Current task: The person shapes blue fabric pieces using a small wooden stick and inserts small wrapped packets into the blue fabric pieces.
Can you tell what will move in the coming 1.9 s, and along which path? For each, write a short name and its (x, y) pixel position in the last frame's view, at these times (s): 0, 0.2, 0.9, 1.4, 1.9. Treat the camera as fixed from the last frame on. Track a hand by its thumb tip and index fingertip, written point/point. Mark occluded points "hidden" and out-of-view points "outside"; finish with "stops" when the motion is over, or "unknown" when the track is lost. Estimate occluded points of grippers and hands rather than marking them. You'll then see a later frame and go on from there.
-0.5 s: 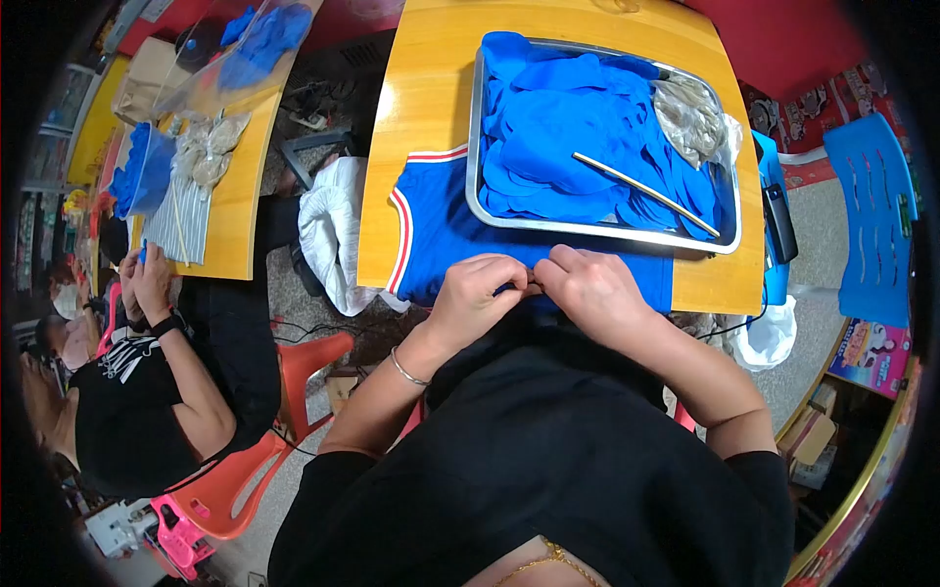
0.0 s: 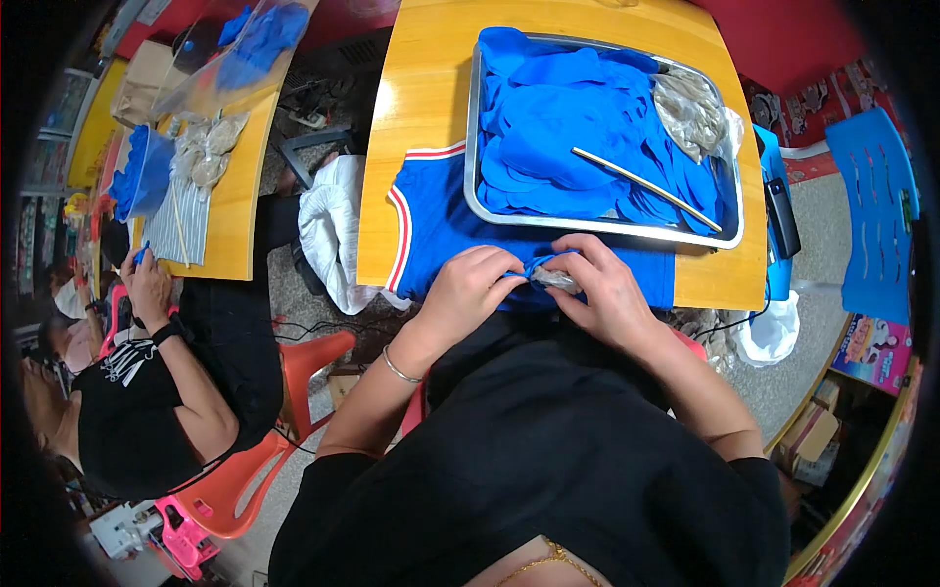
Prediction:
left hand: (521, 279)/(517, 269) (530, 287)/(527, 277) (535, 287)/(534, 279) (550, 283)/(548, 278) (547, 284)/(545, 274)
right hand: (558, 293)/(555, 267) (566, 290)/(561, 273) (569, 290)/(560, 279) (570, 270)/(574, 262) (574, 286)/(580, 282)

